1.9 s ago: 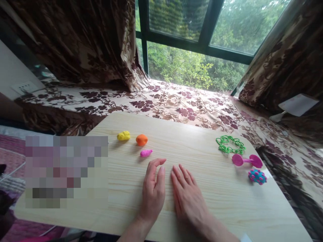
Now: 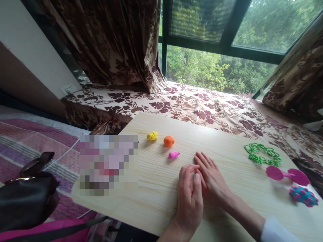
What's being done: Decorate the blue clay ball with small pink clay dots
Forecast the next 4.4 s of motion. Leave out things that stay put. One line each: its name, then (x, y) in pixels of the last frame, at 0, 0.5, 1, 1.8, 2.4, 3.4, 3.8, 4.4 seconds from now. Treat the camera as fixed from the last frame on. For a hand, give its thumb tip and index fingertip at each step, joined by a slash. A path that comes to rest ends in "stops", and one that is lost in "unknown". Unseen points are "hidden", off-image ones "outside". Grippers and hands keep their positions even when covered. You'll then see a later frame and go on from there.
left hand: (198, 177)/(202, 170) (196, 178)/(199, 169) (196, 177)/(199, 169) (200, 177)/(203, 169) (181, 176)/(184, 163) (122, 151)/(119, 145) (97, 175)/(93, 163) (97, 192)/(93, 178)
right hand: (199, 172)/(195, 159) (206, 192)/(200, 174) (211, 203)/(205, 182) (206, 189)/(199, 171) (220, 205)/(217, 184) unknown

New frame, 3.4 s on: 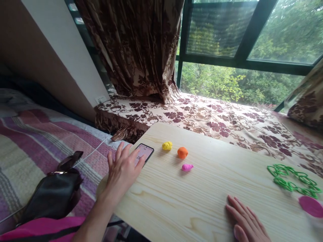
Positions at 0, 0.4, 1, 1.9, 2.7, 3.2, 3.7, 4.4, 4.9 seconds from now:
left hand: (143, 157)/(141, 151) (123, 177)/(120, 166) (122, 193)/(119, 179) (192, 197)/(194, 183) (193, 196)/(196, 185) (194, 195)/(196, 182) (196, 194)/(197, 183) stops

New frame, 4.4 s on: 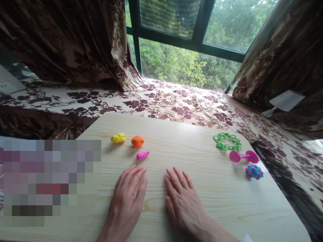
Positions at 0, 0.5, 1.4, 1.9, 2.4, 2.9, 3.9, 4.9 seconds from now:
right hand: (171, 196)/(165, 177) (184, 207)/(177, 186) (155, 171)/(156, 154) (156, 190)/(154, 171) (164, 215)/(152, 197) (176, 209)/(166, 191) (161, 182)/(159, 164) (155, 192)/(150, 174)

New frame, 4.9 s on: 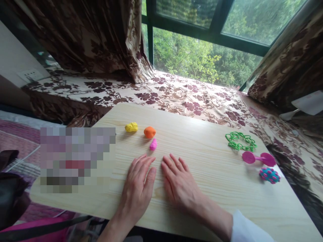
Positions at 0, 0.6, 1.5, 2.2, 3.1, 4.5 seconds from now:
left hand: (155, 171)/(157, 159) (156, 171)/(158, 159) (155, 172)/(158, 160) (155, 171)/(159, 159) (210, 187)/(215, 184) (194, 156)/(192, 142)
right hand: (166, 181)/(162, 164) (168, 175)/(167, 157) (187, 188)/(180, 170) (187, 203)/(177, 184) (224, 175)/(218, 165) (219, 174)/(214, 167)

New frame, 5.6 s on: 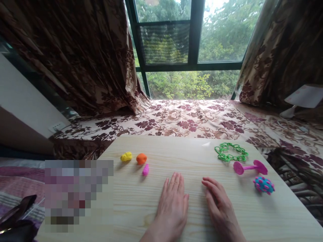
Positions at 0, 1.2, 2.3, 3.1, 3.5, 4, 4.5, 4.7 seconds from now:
left hand: (187, 197)/(186, 177) (180, 215)/(182, 192) (188, 179)/(185, 164) (179, 189)/(179, 172) (194, 190)/(193, 173) (186, 223)/(190, 199) (173, 202)/(174, 182) (190, 223)/(193, 197)

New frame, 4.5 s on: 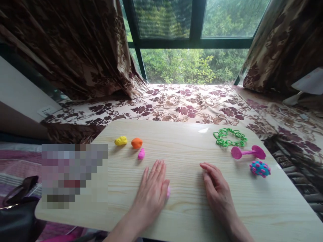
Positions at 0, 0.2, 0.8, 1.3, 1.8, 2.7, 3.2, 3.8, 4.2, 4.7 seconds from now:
left hand: (168, 184)/(170, 165) (185, 202)/(189, 180) (177, 205)/(182, 182) (177, 182)/(177, 164) (199, 169)/(195, 153) (179, 188)/(180, 169) (195, 170)/(192, 154) (203, 180)/(200, 163) (184, 208)/(186, 184) (173, 177)/(174, 162)

